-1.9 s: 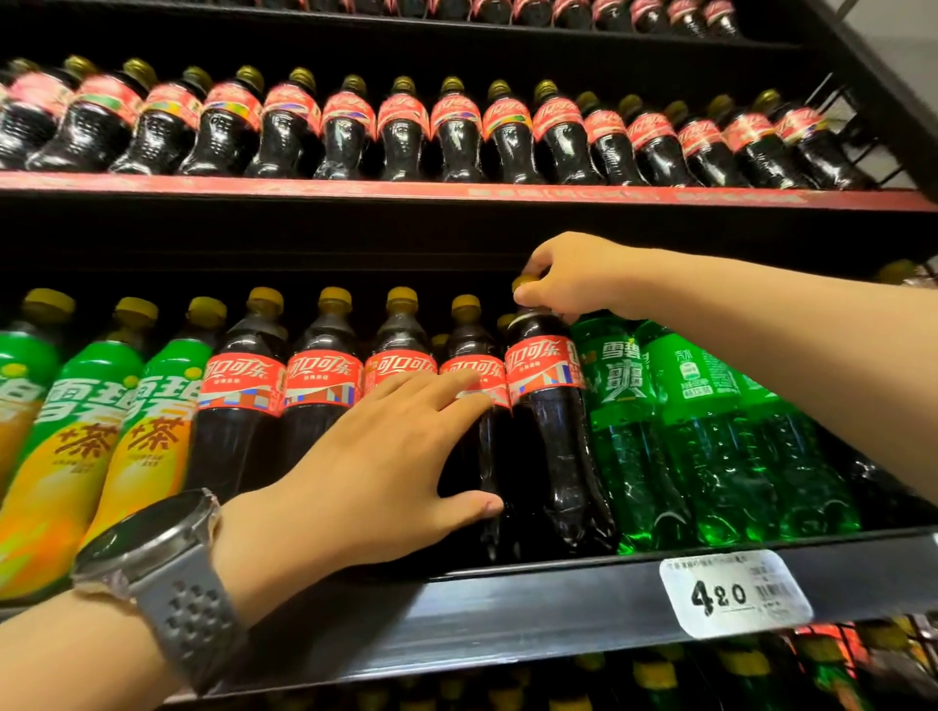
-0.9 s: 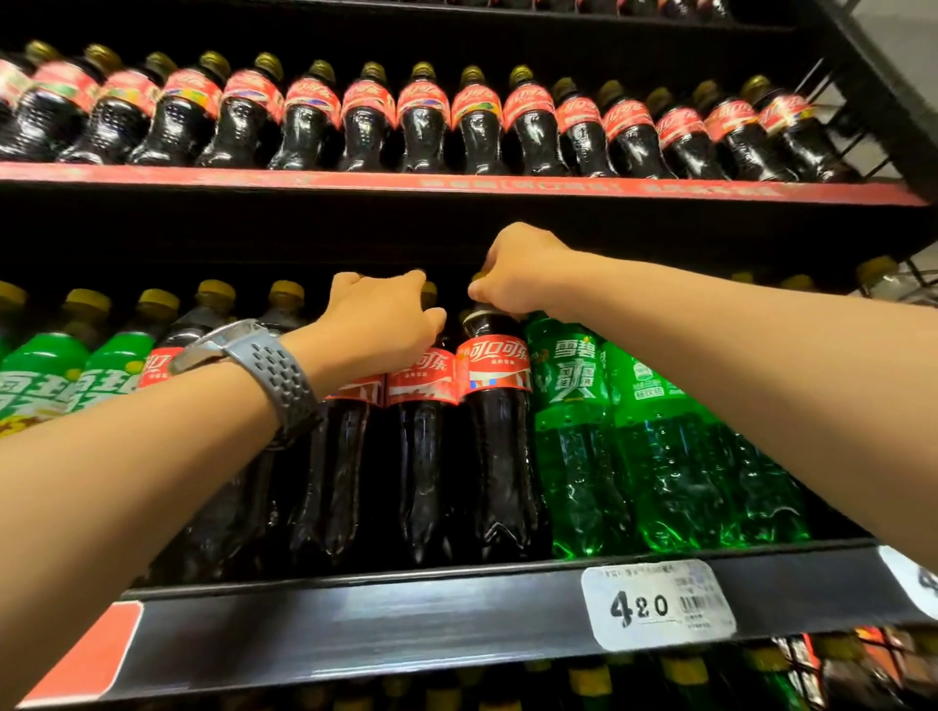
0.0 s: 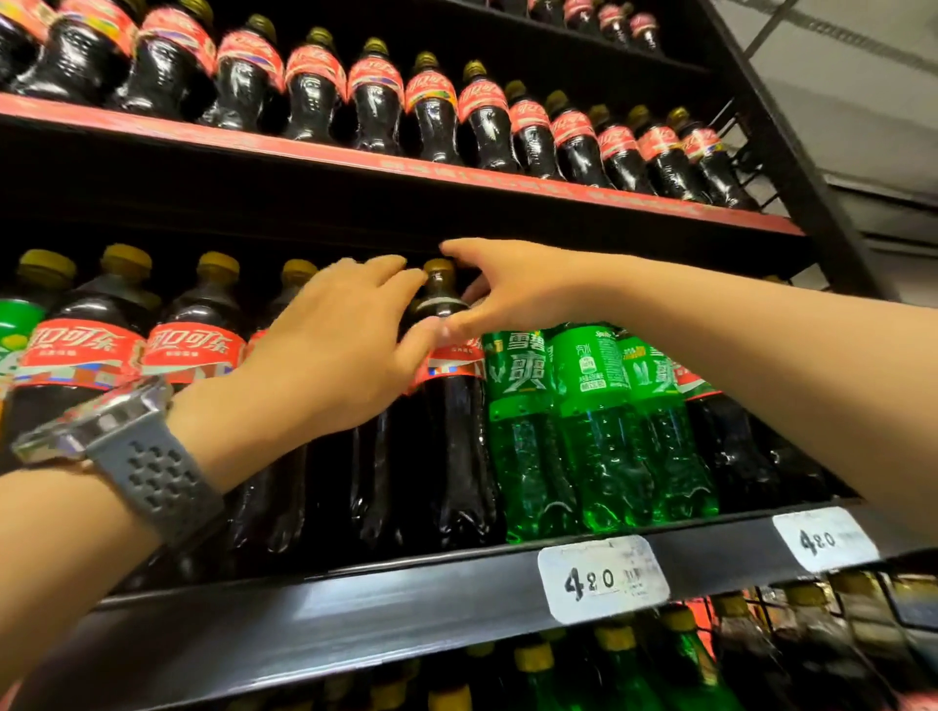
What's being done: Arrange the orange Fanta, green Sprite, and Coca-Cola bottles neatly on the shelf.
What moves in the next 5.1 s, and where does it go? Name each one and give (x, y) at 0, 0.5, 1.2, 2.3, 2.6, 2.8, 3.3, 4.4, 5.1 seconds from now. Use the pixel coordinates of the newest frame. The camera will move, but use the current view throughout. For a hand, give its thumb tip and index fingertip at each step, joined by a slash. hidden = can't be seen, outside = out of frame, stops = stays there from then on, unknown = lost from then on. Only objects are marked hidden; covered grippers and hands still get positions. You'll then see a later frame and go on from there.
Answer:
left hand: (442, 315)/(426, 268) (574, 418)/(551, 332) (677, 509)/(598, 467) (686, 522)/(633, 485) (737, 559)/(691, 506) (697, 549)/(628, 500) (770, 533)/(707, 476) (927, 507)/(832, 425) (918, 537)/(819, 463)
right hand: (429, 331)/(440, 253) (701, 398)/(702, 382) (686, 474)/(652, 421) (706, 489)/(662, 480) (704, 495)/(659, 469) (706, 491)/(660, 480) (767, 460)/(738, 424) (868, 437)/(867, 384) (883, 476)/(860, 414)

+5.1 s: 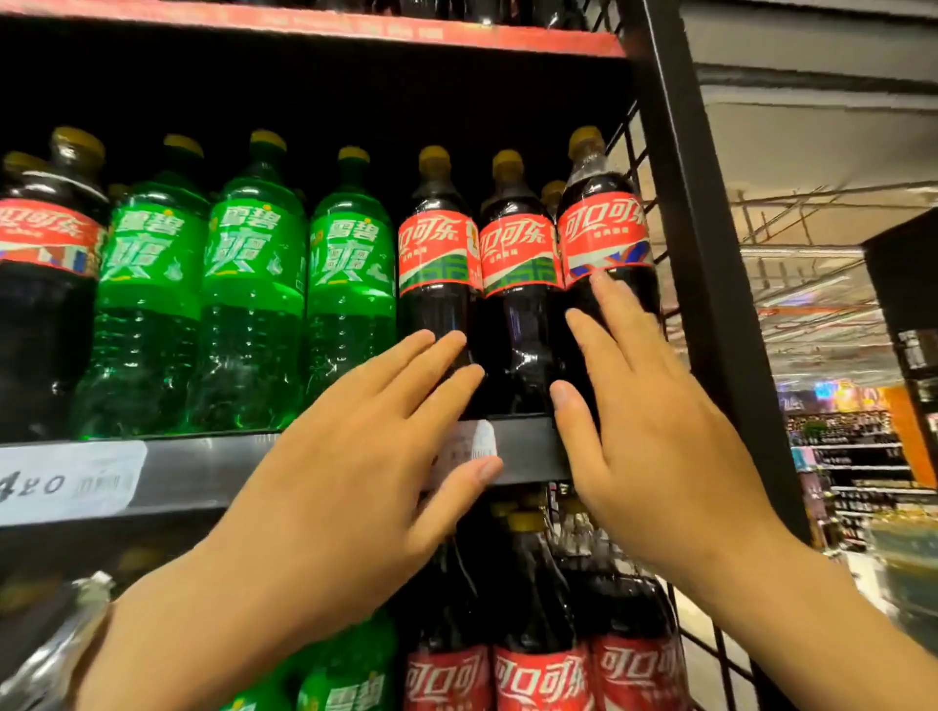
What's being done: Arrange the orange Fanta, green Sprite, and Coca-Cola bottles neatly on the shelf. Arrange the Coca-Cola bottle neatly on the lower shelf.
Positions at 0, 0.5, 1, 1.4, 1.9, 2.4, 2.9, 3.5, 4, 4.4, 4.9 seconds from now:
left hand: (502, 458)/(479, 364) outside outside outside unknown
right hand: (555, 382)/(572, 301) outside outside outside unknown

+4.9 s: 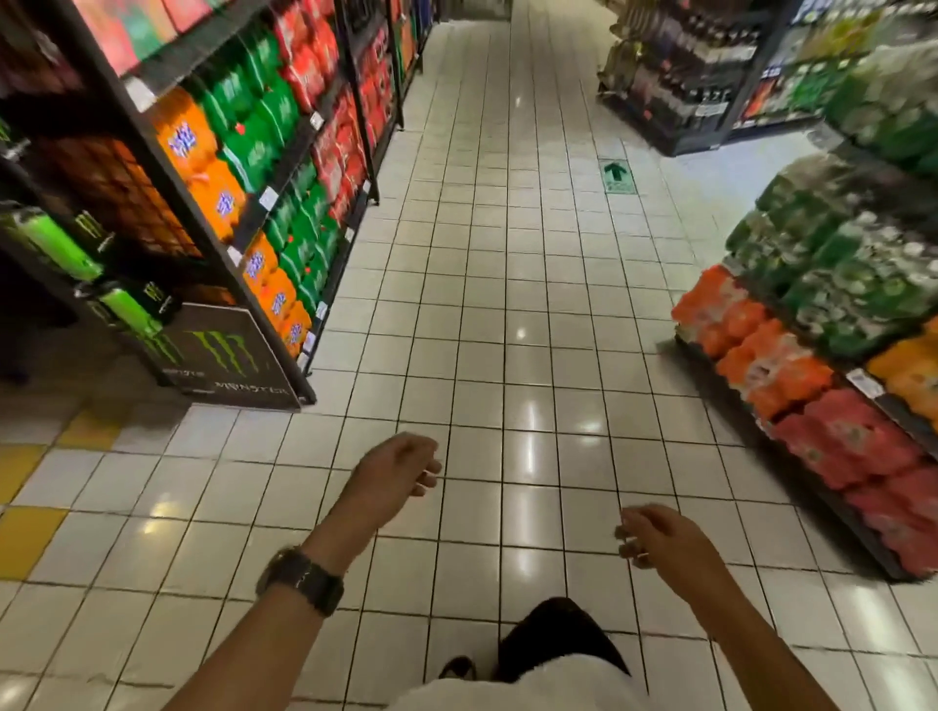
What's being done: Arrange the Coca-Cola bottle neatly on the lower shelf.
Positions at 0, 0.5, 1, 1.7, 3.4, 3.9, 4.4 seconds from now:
left hand: (430, 447)/(439, 452) (403, 199)/(411, 193) (355, 85)/(357, 84) outside outside unknown
right hand: (626, 519)/(618, 522) (509, 201)/(505, 203) (419, 35)/(414, 36) outside outside unknown

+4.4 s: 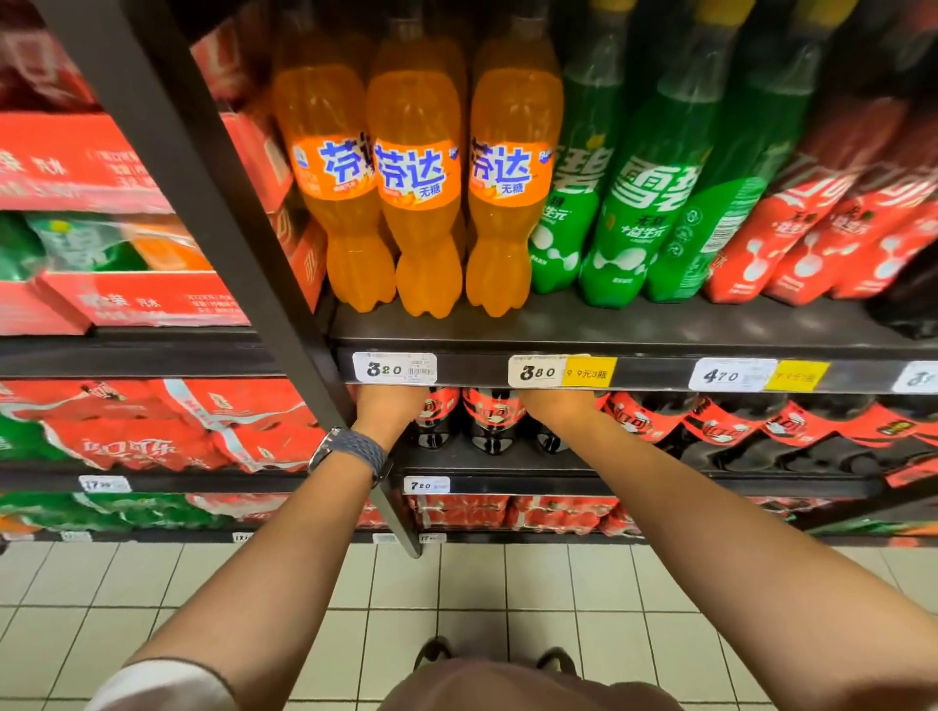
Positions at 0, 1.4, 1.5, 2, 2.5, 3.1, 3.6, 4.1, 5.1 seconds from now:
left hand: (405, 370)/(413, 379) (602, 376)/(589, 383) (593, 378)/(581, 392) (599, 373)/(588, 376) (695, 424)/(697, 381) (762, 407)/(743, 370) (775, 397)/(748, 371) (775, 406)/(747, 392) outside
right hand: (516, 371)/(525, 388) (677, 388)/(667, 385) (667, 390)/(655, 372) (680, 393)/(679, 386) (869, 441)/(879, 379) (831, 385)/(831, 341) (844, 394)/(828, 359) (863, 403)/(855, 384) outside

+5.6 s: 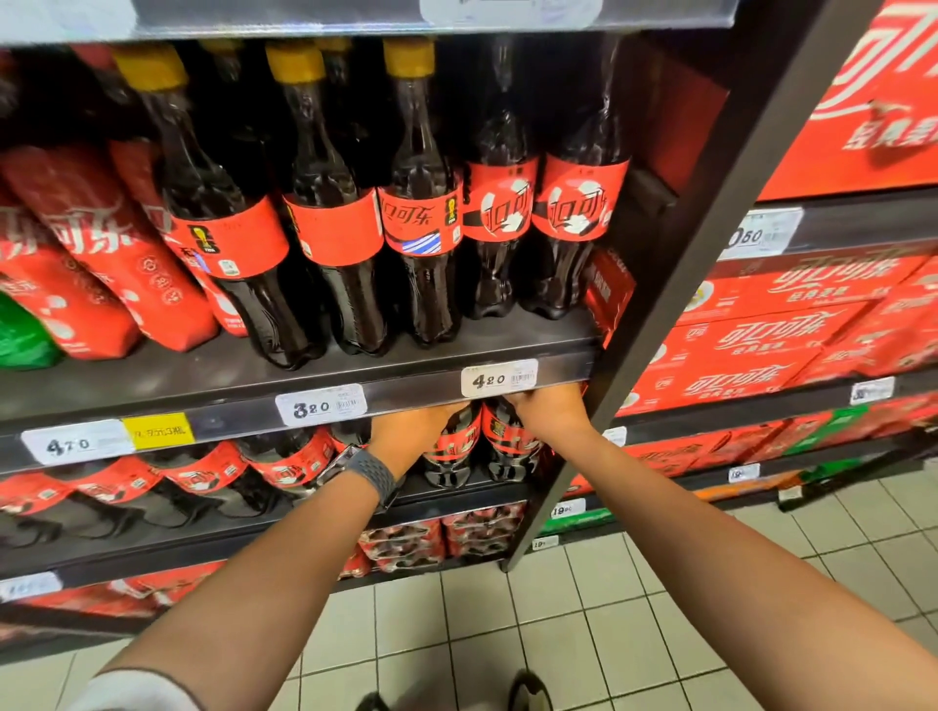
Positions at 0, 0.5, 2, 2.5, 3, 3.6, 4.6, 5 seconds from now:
small Coca-Cola Zero bottle with yellow cap: (234, 237) (234, 237) (234, 237) (234, 237) (234, 237) (247, 259) stops
left hand: (456, 393)/(449, 383) (470, 397)/(456, 377) (523, 113)/(486, 96) unknown
right hand: (509, 380)/(509, 373) (529, 377)/(515, 383) (541, 275)/(605, 244) (547, 267)/(603, 234) (495, 137)/(523, 132) (385, 75)/(432, 35) (238, 99)/(308, 91) (313, 154)/(348, 119)

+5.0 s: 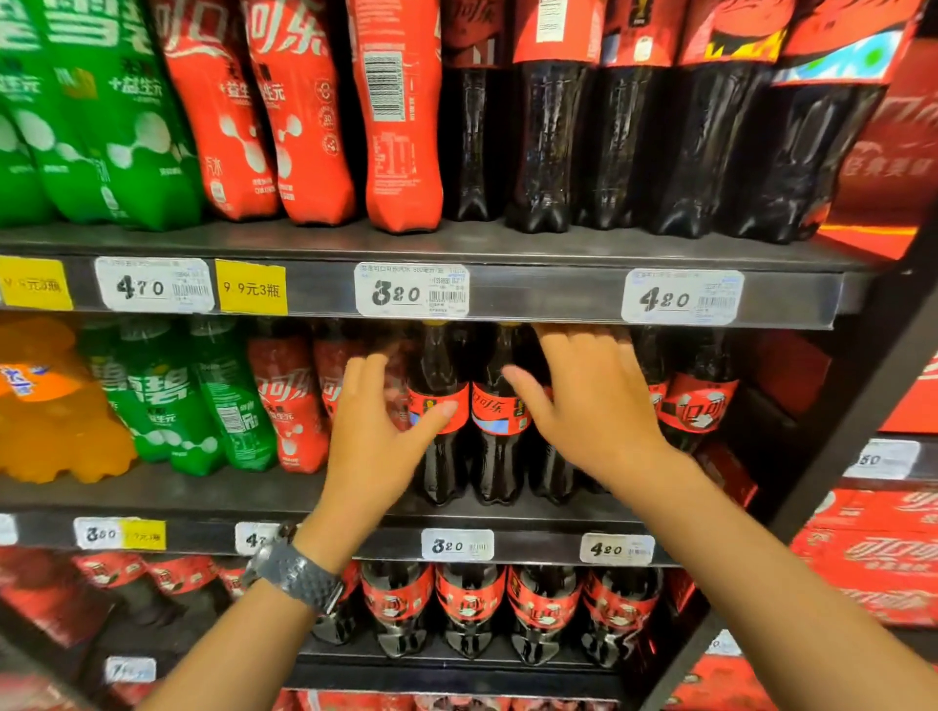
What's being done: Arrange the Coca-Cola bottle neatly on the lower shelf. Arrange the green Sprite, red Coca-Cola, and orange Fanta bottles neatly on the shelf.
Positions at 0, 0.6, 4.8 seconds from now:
left hand: (451, 407)/(409, 369) (453, 486)/(425, 441) unknown
right hand: (517, 367)/(541, 346) (493, 481)/(530, 464) unknown

